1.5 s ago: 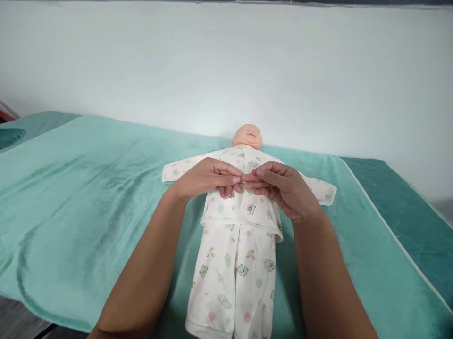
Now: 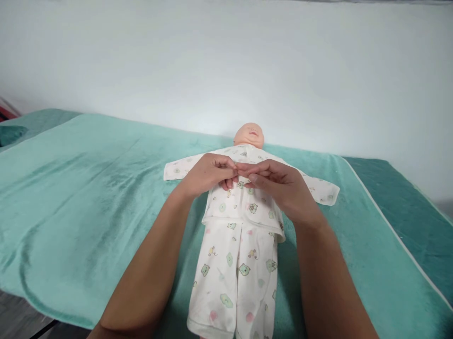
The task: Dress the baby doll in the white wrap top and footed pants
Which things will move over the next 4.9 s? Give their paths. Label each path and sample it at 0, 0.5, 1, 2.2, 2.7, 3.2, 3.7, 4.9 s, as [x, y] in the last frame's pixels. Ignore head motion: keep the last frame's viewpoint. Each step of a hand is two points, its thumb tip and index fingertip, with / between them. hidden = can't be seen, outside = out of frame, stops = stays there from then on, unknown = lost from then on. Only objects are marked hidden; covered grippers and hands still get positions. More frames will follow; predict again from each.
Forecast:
left hand: [236, 174]/[238, 179] [228, 147]/[229, 153] [224, 142]/[219, 151] [240, 150]/[232, 163] [230, 158]/[227, 151] [242, 157]/[249, 152] [249, 157]/[257, 149] [98, 266]/[99, 241]
right hand: [249, 174]/[246, 174] [245, 174]/[244, 156] [246, 171]/[244, 154] [233, 170]/[238, 163] [277, 162]/[279, 157] [254, 169]/[254, 150] [270, 164]/[266, 153] [318, 252]/[327, 220]

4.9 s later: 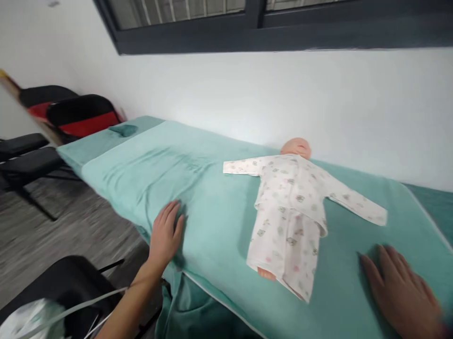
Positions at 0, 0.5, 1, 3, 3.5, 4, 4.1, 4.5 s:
bundle of white clothes with teal prints: [32, 322] [96, 289] [138, 267] [443, 307] stops

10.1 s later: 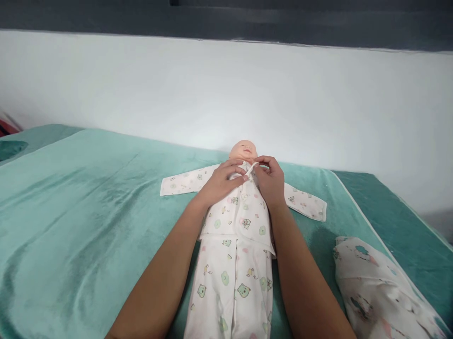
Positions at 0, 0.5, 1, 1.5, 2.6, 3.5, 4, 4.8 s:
left hand: [246, 177]/[247, 178] [247, 177]/[241, 178] [243, 172]/[245, 176] [243, 179]/[251, 182] [242, 198]/[239, 201] [244, 199]/[239, 200] [242, 196]/[239, 198] [241, 195]/[244, 197]
right hand: [257, 165]/[256, 161] [255, 184]/[251, 180] [253, 181]/[247, 180] [257, 178]/[257, 182] [250, 198]/[246, 205] [246, 199]/[244, 204] stops

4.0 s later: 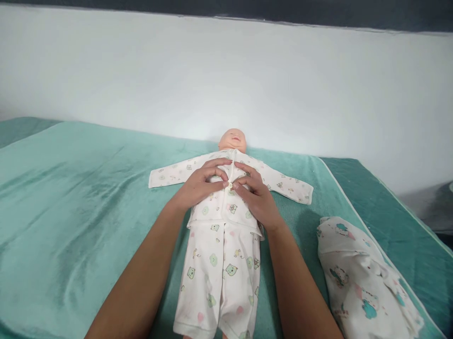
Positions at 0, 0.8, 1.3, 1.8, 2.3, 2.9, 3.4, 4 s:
white baby top with green prints: [230, 187] [230, 187] [230, 188] [225, 186] [227, 186] [223, 186] [205, 182] [202, 185]
left hand: [229, 183]/[227, 184] [229, 181]/[232, 183] [233, 187]/[227, 186] [226, 173]/[221, 177] [231, 182]/[228, 181] [216, 163]/[212, 166] [189, 159]/[189, 159] [211, 164]/[207, 165]
right hand: [234, 183]/[233, 190] [232, 183]/[234, 188] [236, 179]/[235, 184] [226, 188]/[226, 179] [225, 185]/[224, 174] [236, 181]/[240, 184] [249, 177]/[253, 180] [228, 176]/[237, 179]

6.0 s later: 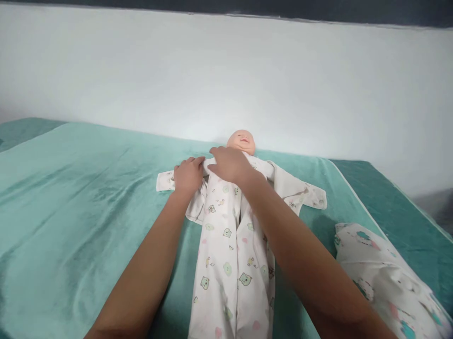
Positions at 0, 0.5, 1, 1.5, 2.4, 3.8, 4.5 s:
baby doll: [235, 217] [238, 220] [244, 221] [246, 222] [241, 219] [226, 215] [227, 204]
white baby top with green prints: [200, 200] [202, 197] [204, 194] [205, 195] [202, 197] [270, 196] [282, 209]
left hand: [200, 165]/[205, 161] [192, 164]/[197, 159] [190, 161]/[195, 157] [194, 169]/[193, 152] [193, 176]/[195, 157] [250, 167]/[257, 155] [283, 184]/[285, 178]
right hand: [214, 165]/[210, 159] [211, 173]/[206, 168] [212, 166]/[210, 165] [210, 165]/[209, 162] [283, 185]/[274, 169] [294, 178]/[291, 173] [309, 176]/[314, 170]

